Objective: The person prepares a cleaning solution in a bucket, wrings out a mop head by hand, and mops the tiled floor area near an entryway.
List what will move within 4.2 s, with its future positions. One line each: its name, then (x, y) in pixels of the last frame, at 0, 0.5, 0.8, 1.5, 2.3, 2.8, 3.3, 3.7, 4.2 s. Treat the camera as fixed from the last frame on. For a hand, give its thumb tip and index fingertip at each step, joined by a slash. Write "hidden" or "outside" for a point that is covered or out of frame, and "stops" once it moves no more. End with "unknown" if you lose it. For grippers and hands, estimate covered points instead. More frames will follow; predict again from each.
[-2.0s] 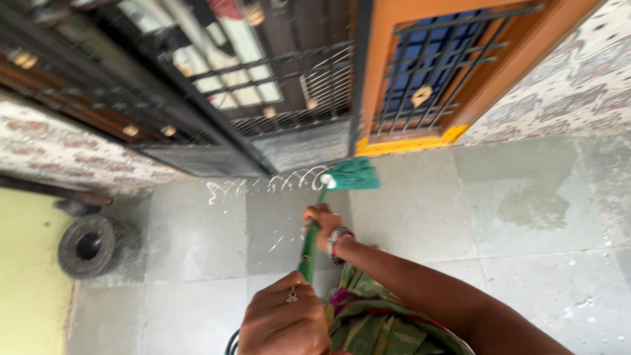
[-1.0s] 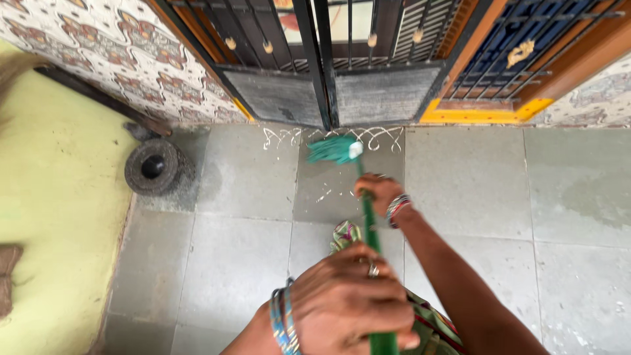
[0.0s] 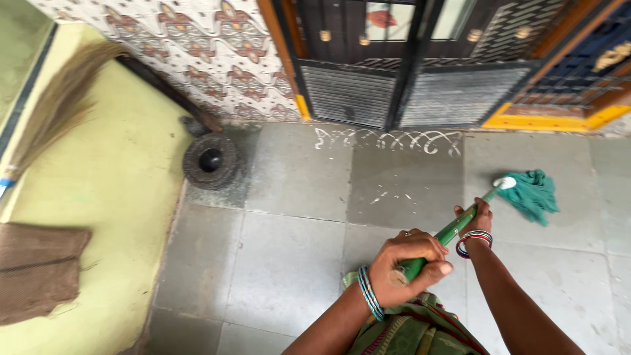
green-handled mop with teal head: (469, 214) (345, 186) (314, 211) (369, 183) (362, 174) (286, 153) (304, 167) (319, 172) (329, 193)
left hand: (448, 269)/(434, 269) (405, 252)/(385, 269) (429, 232)/(410, 250) (385, 218)/(375, 214) (307, 178)/(309, 195) (341, 171)/(333, 193) (372, 167)/(356, 177) (341, 176)/(318, 178) (266, 205)/(274, 211)
right hand: (453, 206)/(475, 195) (335, 193)/(338, 179) (301, 225)/(297, 212) (357, 197)/(360, 191) (368, 184)/(370, 177) (282, 177)/(281, 169) (303, 190)/(301, 184) (326, 196)/(322, 189) (347, 201)/(344, 195)

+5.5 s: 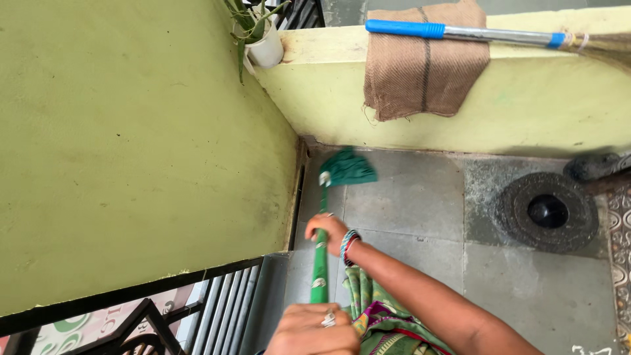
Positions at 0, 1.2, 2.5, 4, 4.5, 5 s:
green-handled mop with teal head: (322, 232) (408, 188) (429, 191) (441, 249) (531, 311) (491, 321)
left hand: outside/(331, 350) (330, 206)/(329, 211) (408, 291)/(377, 287) outside outside outside
right hand: (314, 237)/(311, 236) (411, 197)/(406, 192) (425, 194)/(435, 180) (426, 234)/(423, 231) (508, 283)/(507, 281) (469, 290)/(472, 292)

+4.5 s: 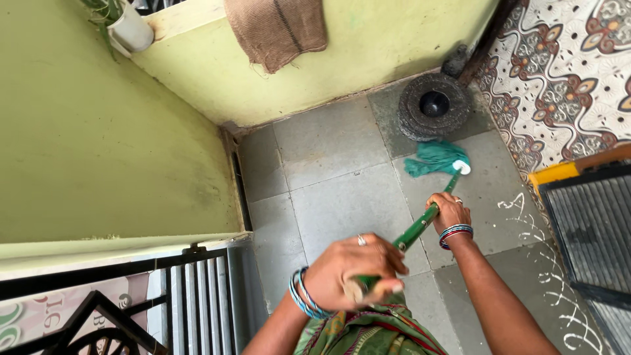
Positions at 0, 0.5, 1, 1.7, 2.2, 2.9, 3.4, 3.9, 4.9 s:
green-handled mop with teal head: (431, 212) (397, 229) (449, 197) (382, 204) (263, 214) (274, 232) (395, 203) (438, 246) (239, 292)
left hand: (401, 289)/(385, 284) (343, 219)/(333, 235) (413, 334)/(371, 323) (346, 311)/(315, 318) (244, 348)/outside (271, 349)/(250, 354) (393, 297)/(371, 293) (391, 281)/(386, 289) outside
right hand: (431, 208)/(429, 206) (401, 225)/(403, 225) (449, 194)/(446, 192) (387, 203)/(385, 198) (284, 211)/(280, 208) (293, 233)/(291, 230) (401, 204)/(398, 202) (446, 244)/(443, 239) (252, 296)/(245, 296)

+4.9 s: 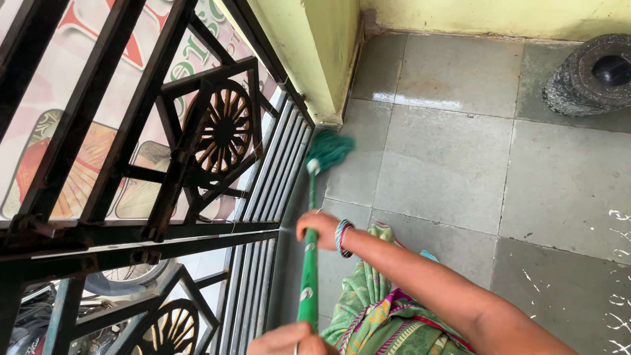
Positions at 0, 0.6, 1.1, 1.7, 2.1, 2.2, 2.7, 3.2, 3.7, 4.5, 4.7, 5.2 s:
green-handled mop with teal head: (312, 235) (348, 213) (395, 200) (528, 276) (543, 318) (539, 308) (468, 229) (356, 274) (403, 314) outside outside outside
left hand: (316, 337)/(309, 348) (397, 334)/(379, 323) (449, 329)/(439, 326) (522, 341)/(509, 332) (540, 312)/(516, 324) (533, 313)/(502, 323) outside outside outside outside outside outside
right hand: (308, 242)/(304, 238) (335, 218)/(333, 215) (372, 204)/(375, 196) (489, 261)/(501, 262) (510, 294)/(519, 300) (509, 284)/(516, 289) (440, 215)/(447, 209) (337, 266)/(344, 260) (380, 278)/(393, 276) outside outside (426, 304)/(431, 302)

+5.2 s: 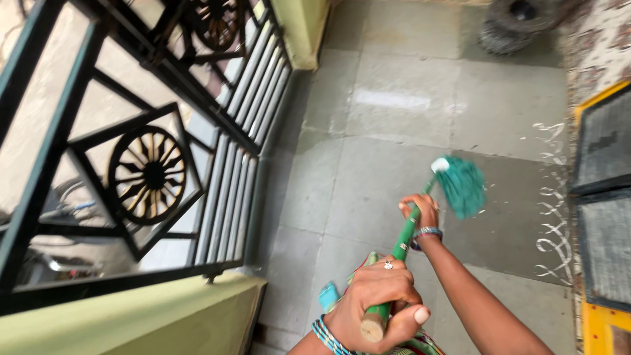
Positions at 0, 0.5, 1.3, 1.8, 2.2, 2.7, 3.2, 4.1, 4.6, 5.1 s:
green-handled mop with teal head: (414, 214) (311, 216) (333, 233) (445, 232) (443, 216) (471, 162) (410, 103) (373, 133) (361, 119) (358, 99)
left hand: (421, 311)/(405, 314) (384, 351)/(379, 348) outside (451, 312)/(450, 285) (477, 168)/(495, 164) (521, 166)/(497, 175) (498, 120)/(484, 129) (512, 99)/(509, 94) (472, 124)/(477, 114) (418, 123)/(408, 125)
right hand: (399, 206)/(404, 203) (308, 221)/(304, 215) (321, 238)/(333, 233) (422, 219)/(433, 220) (426, 218)/(434, 212) (453, 172)/(455, 161) (389, 130)/(386, 121) (361, 172)/(359, 168) (351, 152)/(350, 149) (358, 121)/(345, 111)

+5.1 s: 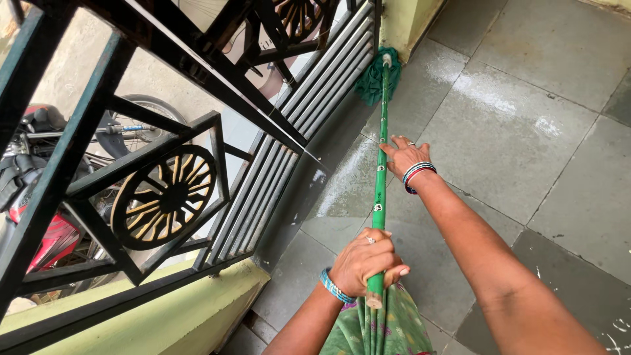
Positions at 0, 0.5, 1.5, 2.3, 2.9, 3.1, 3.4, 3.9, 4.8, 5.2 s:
green-handled mop with teal head: (382, 163) (367, 179) outside outside outside outside outside outside outside outside
left hand: (410, 276)/(396, 271) (395, 296)/(380, 298) outside outside outside outside outside outside outside outside
right hand: (390, 165)/(380, 146) (368, 178)/(359, 166) (270, 343)/(256, 342) outside outside outside outside outside outside outside

